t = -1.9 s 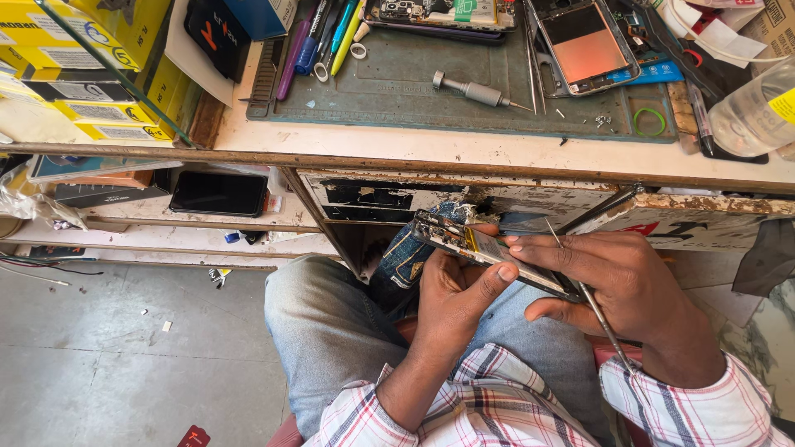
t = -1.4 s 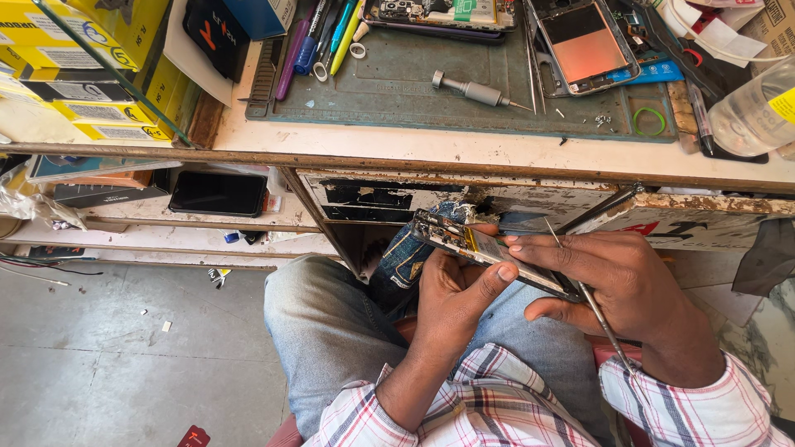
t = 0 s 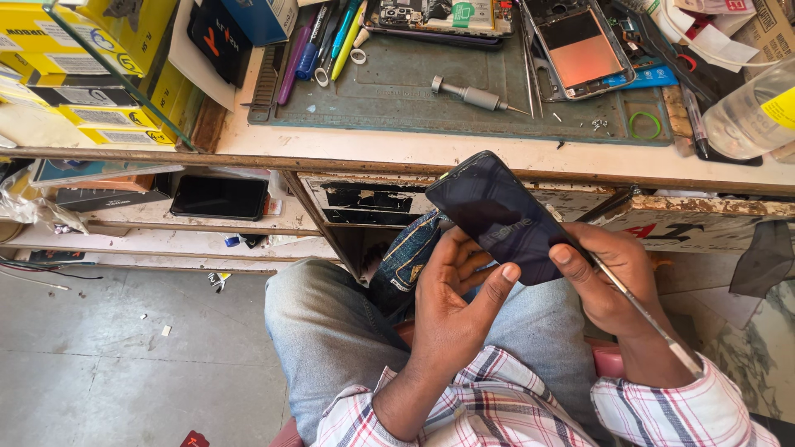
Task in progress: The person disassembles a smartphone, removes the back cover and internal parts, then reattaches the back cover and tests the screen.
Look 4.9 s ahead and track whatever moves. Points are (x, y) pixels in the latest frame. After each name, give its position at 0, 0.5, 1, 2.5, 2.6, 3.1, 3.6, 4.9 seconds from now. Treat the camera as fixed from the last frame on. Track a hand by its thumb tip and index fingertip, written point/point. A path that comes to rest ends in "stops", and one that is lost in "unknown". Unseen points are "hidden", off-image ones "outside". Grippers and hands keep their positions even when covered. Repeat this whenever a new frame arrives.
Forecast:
opened smartphone with exposed battery: (503, 219) (494, 222) (470, 213) (421, 114) (422, 115) (423, 106) (422, 102) (428, 100)
thin metal pry tool: (632, 299) (621, 297) (590, 280) (513, 168) (513, 165) (511, 136) (499, 108) (713, 82)
left hand: (515, 268)/(489, 223) (485, 253)/(485, 229) (464, 243)/(461, 221) (365, 132)/(351, 100) (366, 132)/(352, 97) (366, 118)/(350, 81) (375, 113)/(349, 65) (381, 120)/(345, 75)
right hand: (558, 254)/(542, 235) (550, 251)/(537, 234) (520, 236)/(519, 208) (485, 125)/(463, 102) (484, 129)/(462, 104) (472, 127)/(458, 83) (469, 119)/(459, 80) (754, 138)/(761, 129)

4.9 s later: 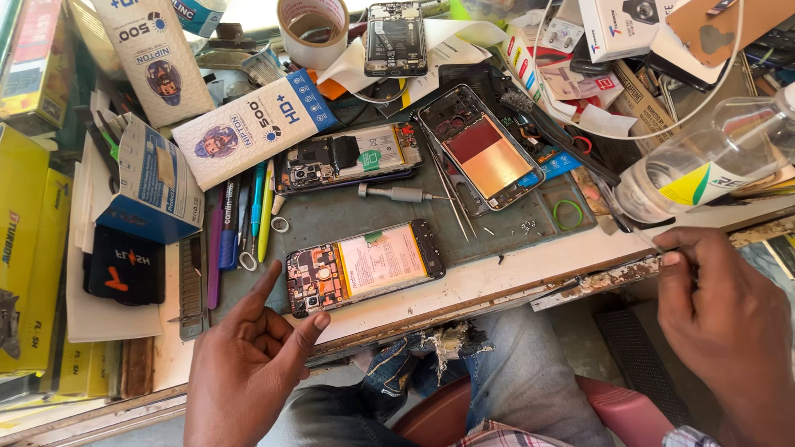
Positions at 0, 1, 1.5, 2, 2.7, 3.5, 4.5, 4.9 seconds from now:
thin metal pry tool: (625, 220) (586, 203) (584, 231) stops
tiny silver phone part: (488, 231) (488, 231) hidden hidden (444, 297) (441, 298) stops
left hand: (321, 322)/(270, 269) (327, 321)/(272, 266) (319, 325)/(270, 269) (399, 317)/(384, 275) (425, 317)/(426, 311) stops
right hand: (673, 260)/(677, 250) (599, 221)/(599, 204) (486, 241)/(495, 237) (445, 270)/(451, 257) (443, 315)/(444, 297) (442, 312)/(442, 294) (442, 317)/(443, 297) (439, 320)/(440, 301)

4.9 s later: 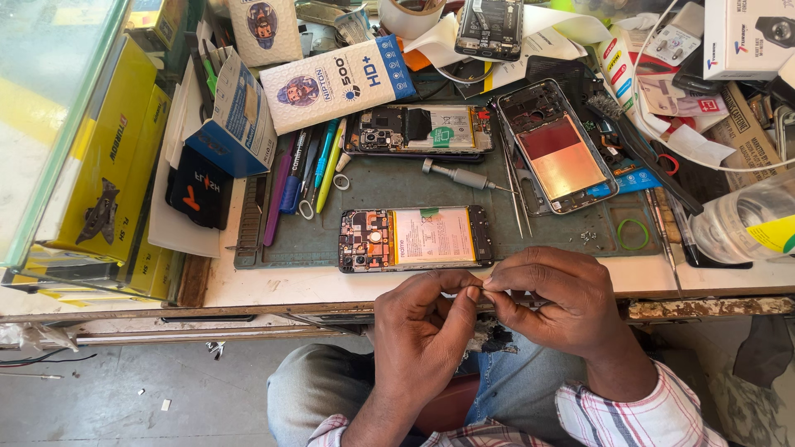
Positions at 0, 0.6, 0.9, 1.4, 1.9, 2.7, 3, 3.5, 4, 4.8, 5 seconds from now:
tiny silver phone part: (479, 287) (480, 287) (479, 286) (479, 286) (480, 286) (477, 286) (481, 288) (479, 287) (480, 289) (547, 244) hidden
right hand: (488, 299)/(494, 280) (488, 293)/(496, 274) (487, 295)/(495, 274) (488, 295)/(495, 274) (486, 292)/(495, 273) (486, 293)/(494, 276) (485, 296)/(493, 279) (484, 299)/(492, 283) (483, 302)/(493, 285) (556, 249)/(563, 241) (559, 246)/(563, 236)

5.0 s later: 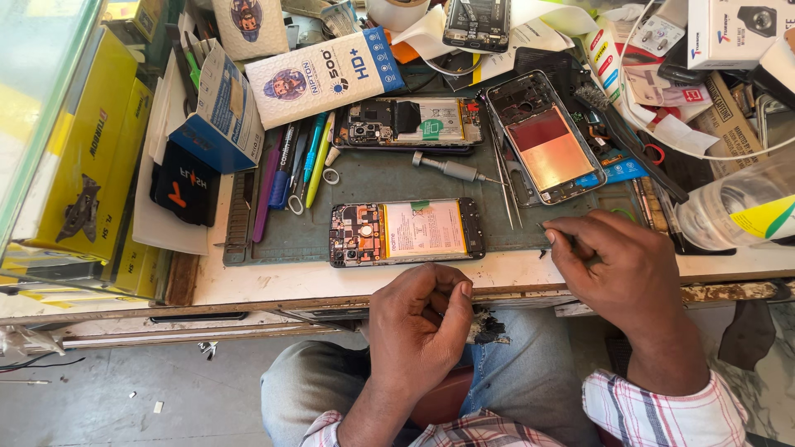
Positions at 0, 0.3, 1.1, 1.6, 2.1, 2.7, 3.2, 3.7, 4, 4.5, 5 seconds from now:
phone mid-frame with copper foil: (544, 138) (544, 138) (544, 138) (545, 131) (595, 96) (480, 214) (447, 264) (429, 259) (424, 265) (422, 269) (424, 275)
white phone back cover: hidden hidden hidden hidden (543, 171) (543, 171) (543, 171) (543, 171) (543, 171) (539, 170) (538, 150)
black film with orange logo: hidden hidden hidden hidden (559, 113) (559, 113) (559, 113) (559, 113) (559, 113) (559, 113) (556, 97)
left hand: (465, 284)/(463, 289) (465, 283)/(463, 291) (465, 282)/(463, 288) (465, 284)/(465, 292) (465, 281)/(464, 287) (478, 293)/(427, 221) (445, 291)/(429, 203) (424, 272)/(414, 199) (417, 277)/(411, 208) (412, 278)/(412, 213) (418, 281)/(416, 216)
right hand: (551, 235)/(556, 225) (559, 227)/(563, 216) (615, 178)/(624, 163) (601, 158)/(607, 150) (663, 131)/(673, 118) (575, 255)/(590, 239) (514, 343)/(531, 332) (530, 318)/(551, 298) (572, 203)/(578, 189) (556, 200)/(561, 188) (564, 171)/(574, 164)

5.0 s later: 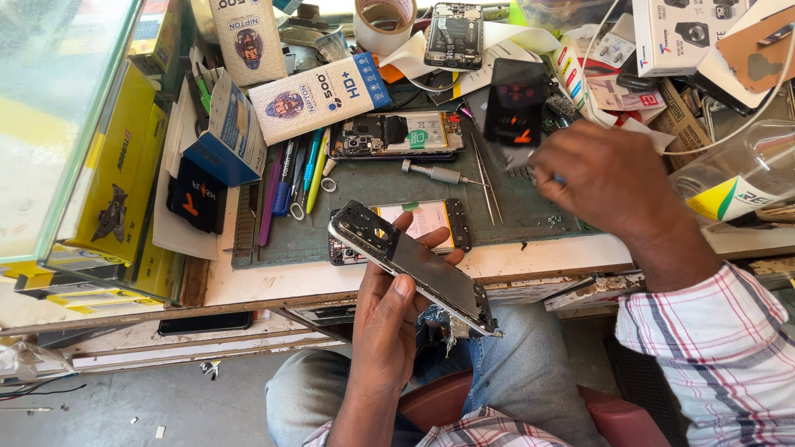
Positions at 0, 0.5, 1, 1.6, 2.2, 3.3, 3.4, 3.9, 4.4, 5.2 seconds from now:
phone mid-frame with copper foil: (412, 268) (414, 269) (413, 273) (473, 296) (412, 282) (398, 324) (399, 323) (401, 316) (417, 297) (379, 310)
white phone back cover: (512, 154) (547, 73) (580, 163) (511, 300) (449, 255) (399, 231) (400, 231) (396, 226) (396, 226) (389, 213)
left hand: (406, 273)/(404, 219) (409, 278)/(407, 217) (407, 288)/(409, 218) (475, 328)/(525, 267) (463, 307)/(432, 212) (405, 349)/(369, 276) (403, 350)/(370, 274) (408, 349)/(374, 267) (421, 337)/(387, 243) (382, 344)/(346, 270)
right hand: (539, 173)/(547, 167) (647, 80)/(646, 76) (713, 123)/(719, 114) (501, 191)/(483, 188) (496, 341)/(482, 256) (442, 266)/(413, 220) (444, 268)/(415, 219) (455, 295)/(433, 229) (461, 360)/(429, 273) (437, 266)/(412, 198)

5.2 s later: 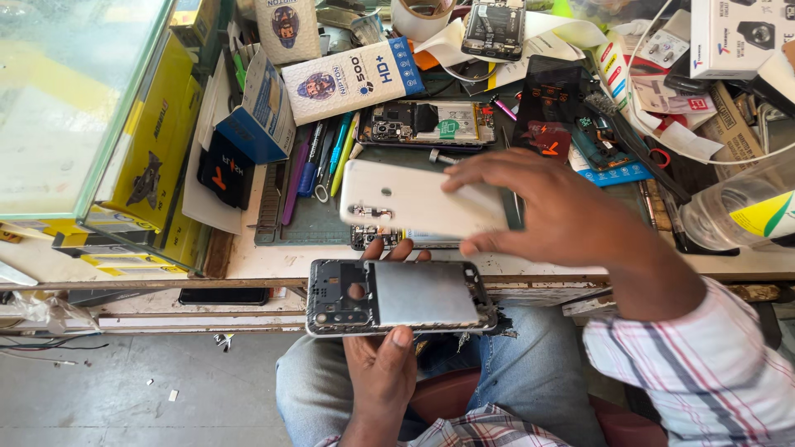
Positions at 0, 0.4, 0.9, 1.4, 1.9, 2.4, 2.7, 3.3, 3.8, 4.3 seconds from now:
phone mid-frame with copper foil: (402, 297) (422, 322) (425, 279) (428, 245) hidden hidden hidden hidden hidden hidden
white phone back cover: (422, 200) (422, 283) (428, 277) (431, 210) (425, 218) stops
left hand: (405, 331)/(372, 256) (435, 329)/(385, 226) (442, 318)/(391, 222) (373, 277)/(325, 235) (377, 255)/(345, 229) (379, 255)/(341, 218) (378, 257)/(344, 221) (373, 254)/(343, 221) (375, 259)/(346, 228) (378, 261)/(347, 228)
right hand: (466, 259)/(446, 188) (483, 343)/(447, 259) (490, 333)/(462, 253) (468, 250)/(459, 198) (465, 267)/(454, 206) (462, 261)/(450, 206) (452, 262)/(440, 203) (455, 259)/(447, 211) (451, 259)/(439, 211) (451, 261)/(437, 206)

